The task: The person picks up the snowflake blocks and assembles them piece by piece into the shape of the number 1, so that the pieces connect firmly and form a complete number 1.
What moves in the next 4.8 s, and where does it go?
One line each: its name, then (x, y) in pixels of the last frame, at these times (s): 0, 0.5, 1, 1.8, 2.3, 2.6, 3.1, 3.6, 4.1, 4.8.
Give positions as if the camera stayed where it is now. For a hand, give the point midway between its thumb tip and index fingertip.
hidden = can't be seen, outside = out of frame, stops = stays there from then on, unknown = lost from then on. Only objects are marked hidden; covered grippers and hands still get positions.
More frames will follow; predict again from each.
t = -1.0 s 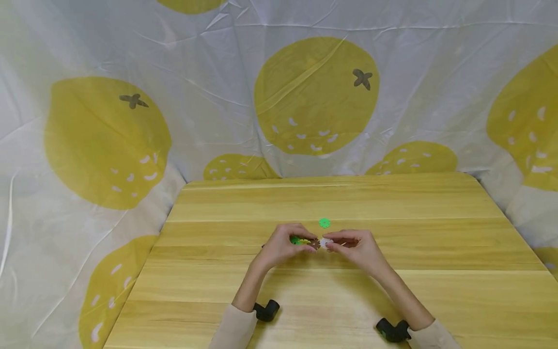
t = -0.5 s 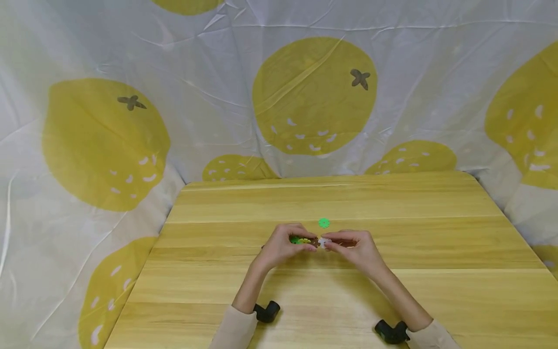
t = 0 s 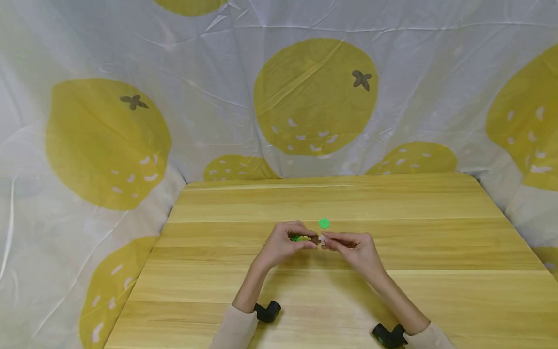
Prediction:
white snowflake block: (323, 239) (322, 240) (319, 242) (317, 238) (307, 234) (306, 234) (307, 235) (310, 236) stops
green snowflake block: (324, 223) (324, 223) (324, 223) (324, 223) (324, 223) (324, 223) (325, 232) (324, 235) (321, 235) (319, 237)
left hand: (313, 243) (313, 243) (311, 247) (313, 240) (304, 237) (303, 236) (304, 237) (307, 239) stops
right hand: (320, 240) (318, 240) (318, 240) (319, 234) (321, 222) (319, 224) (320, 231) (319, 234) stops

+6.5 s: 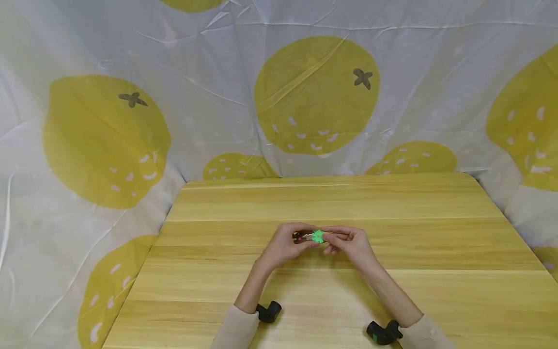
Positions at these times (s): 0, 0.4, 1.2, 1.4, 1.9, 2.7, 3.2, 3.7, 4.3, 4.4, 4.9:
multicolored snowflake block chain: (296, 237) (283, 232) (274, 230) (275, 231) (281, 234) (290, 238) (290, 236) (291, 236) (295, 251) (295, 250) (306, 248)
white snowflake block: (309, 238) (297, 232) (284, 229) (286, 230) (293, 233) (302, 238) (303, 236) (304, 236) (310, 239) (310, 237) (314, 232)
green snowflake block: (318, 237) (306, 231) (294, 228) (295, 229) (303, 232) (312, 239) (313, 239) (315, 236) (320, 236) (319, 234) (320, 224)
pink snowflake block: hidden (305, 238) (304, 236) (305, 241) (318, 243) (323, 239) (323, 238) (323, 234) (329, 232) (329, 228) (325, 214)
left hand: (313, 239) (301, 233) (289, 230) (291, 232) (298, 235) (308, 241) (309, 241) (311, 239) (306, 238) (306, 237) (310, 230)
right hand: (317, 233) (317, 231) (297, 238) (298, 244) (312, 244) (319, 239) (320, 237) (320, 235) (325, 230) (327, 226) (311, 241)

